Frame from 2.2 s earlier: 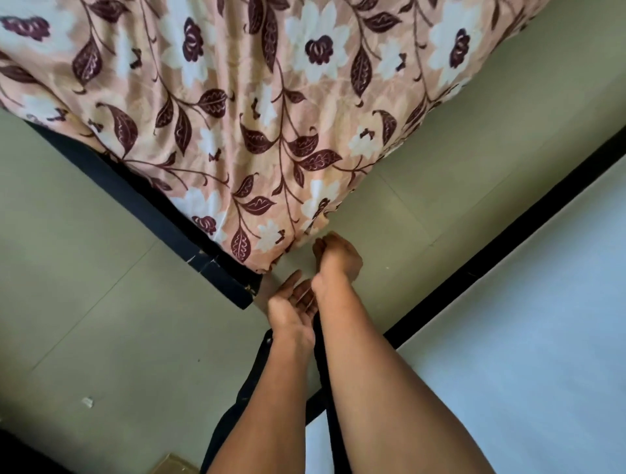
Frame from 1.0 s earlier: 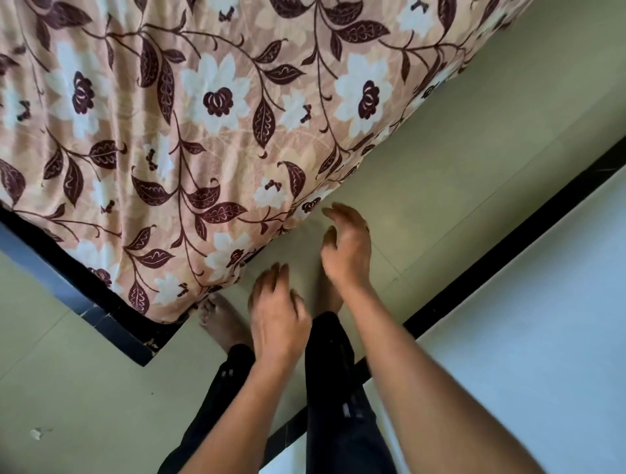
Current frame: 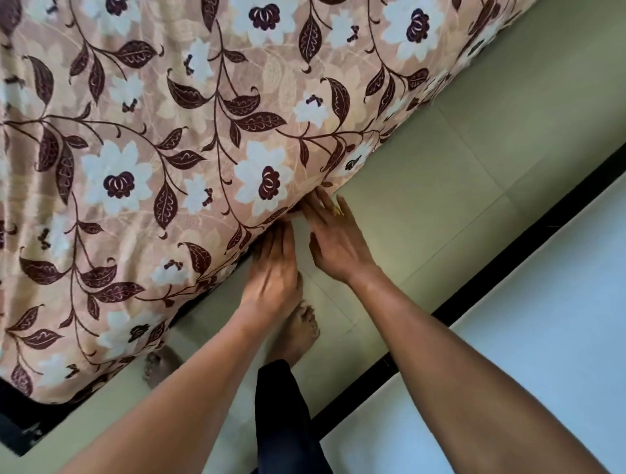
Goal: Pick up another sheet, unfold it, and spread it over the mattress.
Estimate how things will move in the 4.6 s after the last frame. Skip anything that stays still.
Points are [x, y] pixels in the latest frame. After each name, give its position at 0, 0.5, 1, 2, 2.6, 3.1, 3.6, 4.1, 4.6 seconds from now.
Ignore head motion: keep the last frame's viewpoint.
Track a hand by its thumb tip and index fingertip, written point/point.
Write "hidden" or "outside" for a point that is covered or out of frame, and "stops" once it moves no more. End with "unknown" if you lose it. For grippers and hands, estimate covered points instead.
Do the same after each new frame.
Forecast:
peach floral bedsheet: [186, 142] [226, 101] [256, 86] outside outside outside [259, 83] [177, 140] [87, 161]
left hand: [287, 272]/[281, 225] [327, 267]/[310, 224] [373, 199]/[345, 173] [478, 111]/[437, 84] [508, 84]/[480, 55] [509, 93]/[486, 54] [334, 234]/[303, 202] [220, 335]/[203, 329] [95, 382]/[86, 358]
right hand: [319, 238]/[305, 196] [376, 236]/[365, 194] [371, 177]/[363, 132] [489, 108]/[476, 55] [522, 48]/[523, 0] [511, 66]/[510, 10] [338, 230]/[330, 181] [281, 314]/[243, 270] [167, 366]/[132, 348]

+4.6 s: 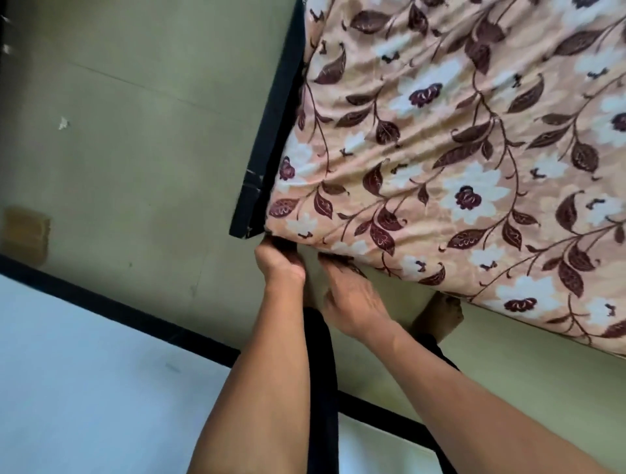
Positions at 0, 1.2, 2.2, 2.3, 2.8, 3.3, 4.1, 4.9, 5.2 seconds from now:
peach floral bedsheet: [465, 156] outside outside outside outside outside outside outside outside
left hand: [273, 232]/[282, 213] [413, 34]/outside outside outside outside outside outside outside/[323, 28] [314, 5]/[324, 8]
right hand: [330, 292]/[321, 253] [451, 122]/[515, 142] outside outside outside outside outside [304, 16]/[300, 46] [281, 128]/[259, 138]

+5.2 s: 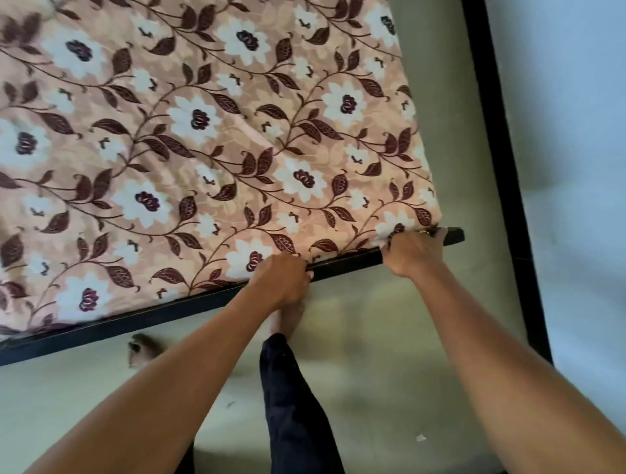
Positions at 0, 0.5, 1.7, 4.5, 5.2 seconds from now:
peach floral bedsheet: [210, 147] [186, 129] [66, 144] [35, 228] [66, 218]
left hand: [310, 267]/[296, 266] [111, 309]/[115, 308] outside outside/[3, 260] outside
right hand: [385, 244]/[397, 255] [174, 295]/[189, 291] outside outside/[30, 294] outside/[22, 230]

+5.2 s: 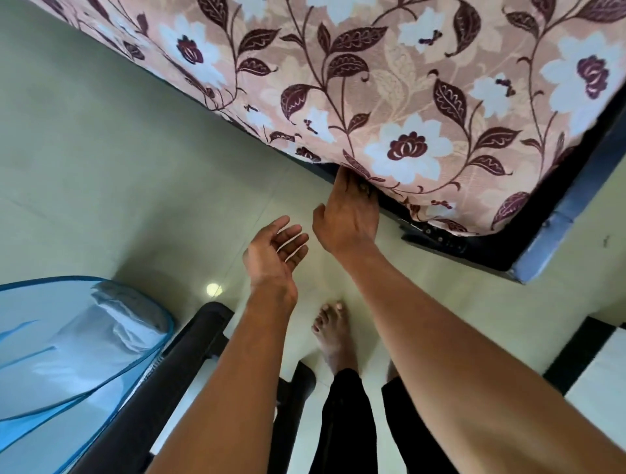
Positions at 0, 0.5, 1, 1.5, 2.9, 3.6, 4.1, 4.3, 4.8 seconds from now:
peach floral bedsheet: [401, 88] [376, 53] [345, 33] [276, 19] outside outside outside outside outside
left hand: [283, 228]/[292, 223] [235, 195]/[246, 183] [192, 180]/[201, 167] [129, 174]/[140, 162] outside outside outside outside outside
right hand: [325, 208]/[348, 167] [282, 189]/[305, 139] [244, 173]/[267, 117] [193, 155]/[223, 103] [80, 78]/[131, 44] outside outside outside outside

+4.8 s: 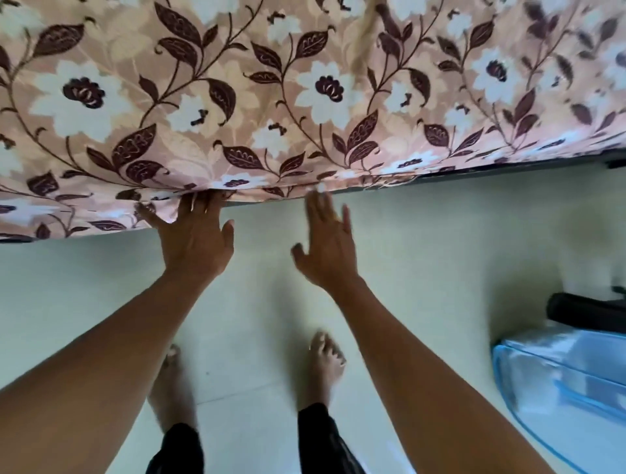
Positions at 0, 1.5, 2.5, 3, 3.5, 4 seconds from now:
peach floral bedsheet: [293, 98] [186, 91] outside outside outside outside
left hand: [230, 223]/[217, 192] [144, 275]/[152, 240] outside outside outside outside
right hand: [301, 244]/[321, 196] [191, 244]/[219, 189] outside outside outside outside

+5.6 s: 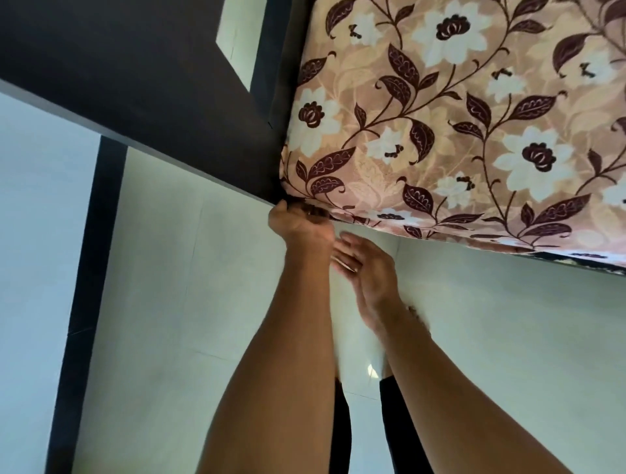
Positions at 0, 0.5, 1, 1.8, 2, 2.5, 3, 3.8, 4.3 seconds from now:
peach floral bedsheet: [460, 122] [461, 131] [462, 139] [514, 133] [534, 133] [590, 136] outside outside outside

